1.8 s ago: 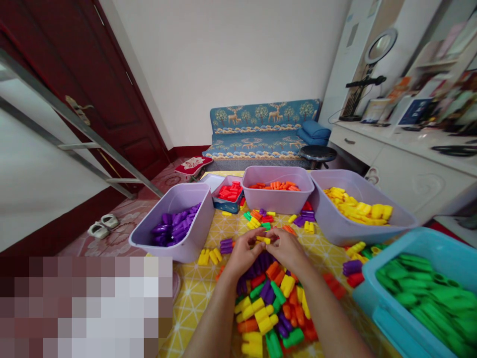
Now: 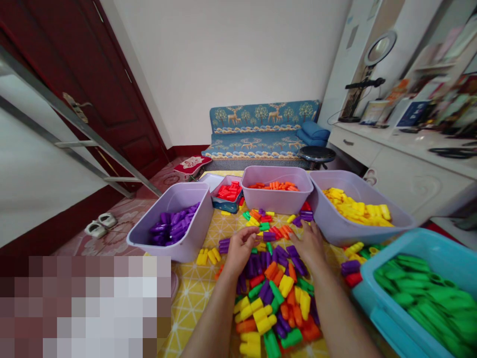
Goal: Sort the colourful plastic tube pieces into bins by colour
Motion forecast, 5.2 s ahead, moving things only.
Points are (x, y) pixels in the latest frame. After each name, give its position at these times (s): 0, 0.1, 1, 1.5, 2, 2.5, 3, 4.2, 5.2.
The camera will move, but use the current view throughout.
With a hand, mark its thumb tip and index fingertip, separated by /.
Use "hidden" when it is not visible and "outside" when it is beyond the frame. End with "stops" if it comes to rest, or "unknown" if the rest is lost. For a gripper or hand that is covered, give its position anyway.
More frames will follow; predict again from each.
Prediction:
yellow tube piece: hidden hidden (264, 240) (281, 228) hidden hidden hidden hidden hidden
red tube piece: hidden hidden hidden hidden hidden (265, 245) (263, 258) stops
left hand: (258, 235)/(259, 231) (258, 235)/(259, 231) (273, 248)/(268, 229) (266, 245)/(268, 233) (257, 238)/(253, 224) (258, 242)/(262, 228) (251, 229)/(253, 228) (269, 247)/(264, 229) (258, 234)/(260, 229)
right hand: (292, 232)/(296, 221) (292, 233)/(292, 224) (265, 236)/(267, 234) (286, 221)/(286, 220) (275, 237)/(276, 221) (261, 248)/(256, 230) (260, 239)/(258, 229) (274, 232)/(273, 222) (265, 232)/(259, 236)

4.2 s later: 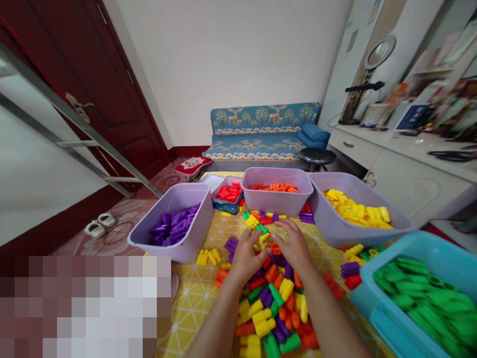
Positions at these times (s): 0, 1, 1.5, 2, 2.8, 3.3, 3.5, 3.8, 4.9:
purple tube piece: hidden (252, 233) (232, 220) hidden hidden hidden hidden hidden hidden
purple tube piece: hidden hidden hidden hidden (255, 244) (257, 232) (256, 234) (257, 232) (256, 238)
left hand: (269, 248)/(264, 230) (258, 235)/(260, 230) (228, 220)/(241, 227) (182, 228)/(192, 213) (261, 250)/(266, 233) (257, 245)/(257, 223) (257, 245)/(258, 224) (259, 237)/(259, 221) (248, 226)/(250, 234)
right hand: (274, 233)/(273, 223) (265, 233)/(259, 237) (267, 232)/(262, 234) (267, 234)/(262, 235) (268, 242)/(264, 231) (266, 242)/(265, 226) (265, 246)/(260, 230) (262, 241)/(259, 229) (262, 241)/(265, 244)

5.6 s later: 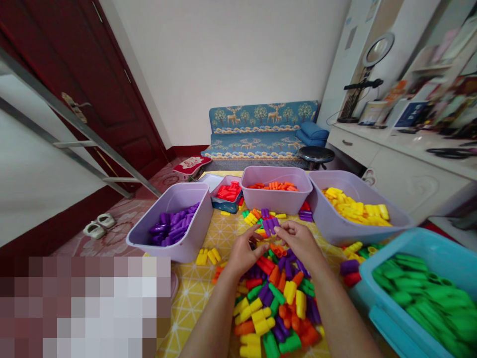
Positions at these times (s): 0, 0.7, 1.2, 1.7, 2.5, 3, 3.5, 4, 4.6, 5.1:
purple tube piece: (270, 226) (228, 209) hidden hidden hidden hidden hidden hidden hidden hidden
orange tube piece: hidden hidden hidden hidden (261, 230) (263, 229) (259, 229) (278, 201) hidden hidden
left hand: (269, 246)/(263, 226) (228, 213)/(224, 207) (236, 212)/(237, 204) (261, 244)/(262, 233) (258, 229)/(255, 220) (263, 237)/(260, 220) (261, 235)/(257, 225) (250, 227)/(251, 226) (251, 234)/(255, 230) (260, 232)/(262, 227)
right hand: (275, 228)/(278, 234) (265, 240)/(263, 239) (269, 234)/(267, 233) (287, 230)/(286, 223) (263, 239)/(263, 235) (265, 231)/(270, 232) (263, 232)/(261, 231) (288, 217)/(283, 212) (265, 250)/(256, 239) (264, 233)/(262, 229)

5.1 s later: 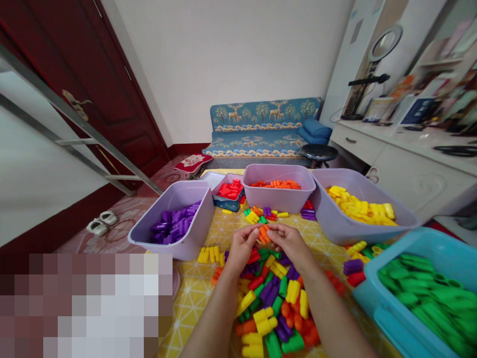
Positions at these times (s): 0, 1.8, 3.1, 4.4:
left hand: (262, 231)/(264, 226) (266, 244)/(274, 227) (270, 234)/(269, 227) (261, 245)/(267, 233)
right hand: (266, 232)/(264, 228) (276, 242)/(271, 219) (273, 232)/(273, 229) (264, 245)/(264, 228)

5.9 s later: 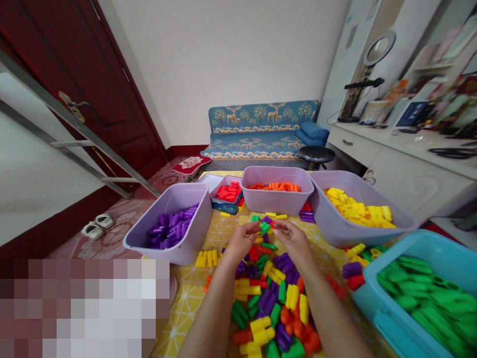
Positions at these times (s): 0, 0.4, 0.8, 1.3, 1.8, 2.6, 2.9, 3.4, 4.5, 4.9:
green tube piece: (265, 228) (263, 234) (273, 237) (368, 217) hidden hidden hidden hidden hidden hidden
purple tube piece: hidden hidden hidden (288, 261) (284, 262) (268, 231) (272, 229) (217, 202) hidden hidden
left hand: (257, 235)/(261, 223) (259, 244)/(261, 223) (263, 241)/(266, 229) (260, 238)/(264, 230) (250, 268)/(251, 235) (260, 239)/(267, 231) (264, 236)/(265, 226) (221, 206)/(219, 197) (257, 228)/(261, 224) (261, 228)/(260, 238)
right hand: (276, 229)/(275, 221) (268, 246)/(266, 221) (268, 241)/(263, 231) (359, 220)/(356, 210) (288, 252)/(290, 240) (266, 235)/(266, 238) (269, 228)/(269, 237) (275, 222)/(269, 236) (265, 237)/(264, 225) (264, 239)/(267, 242)

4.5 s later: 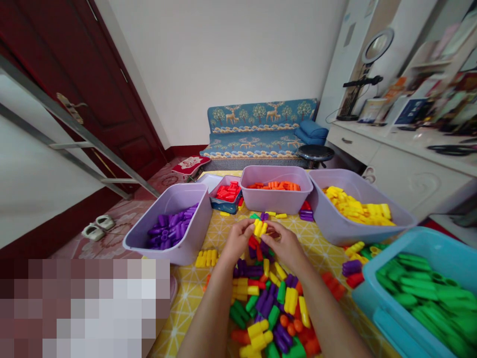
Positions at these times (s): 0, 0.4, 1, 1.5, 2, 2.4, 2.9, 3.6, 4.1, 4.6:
yellow tube piece: (260, 228) (264, 235) (384, 211) stops
purple tube piece: hidden hidden hidden (268, 241) (265, 231) (196, 196) hidden hidden hidden hidden
red tube piece: hidden hidden hidden hidden hidden (255, 251) (255, 251) (256, 233) (254, 229) hidden
left hand: (256, 227)/(260, 224) (260, 227)/(259, 238) (259, 242)/(258, 233) (260, 251)/(265, 233) (265, 234)/(267, 222) (203, 203)/(189, 195) (247, 231)/(243, 213) (261, 243)/(265, 223) (268, 230)/(264, 220) (263, 234)/(260, 225)
right hand: (264, 236)/(263, 224) (263, 239)/(266, 242) (287, 225)/(286, 223) (263, 247)/(259, 232) (259, 241)/(261, 226) (266, 228)/(265, 221) (272, 235)/(271, 232) (262, 247)/(258, 229) (266, 233)/(267, 228) (267, 233)/(265, 223)

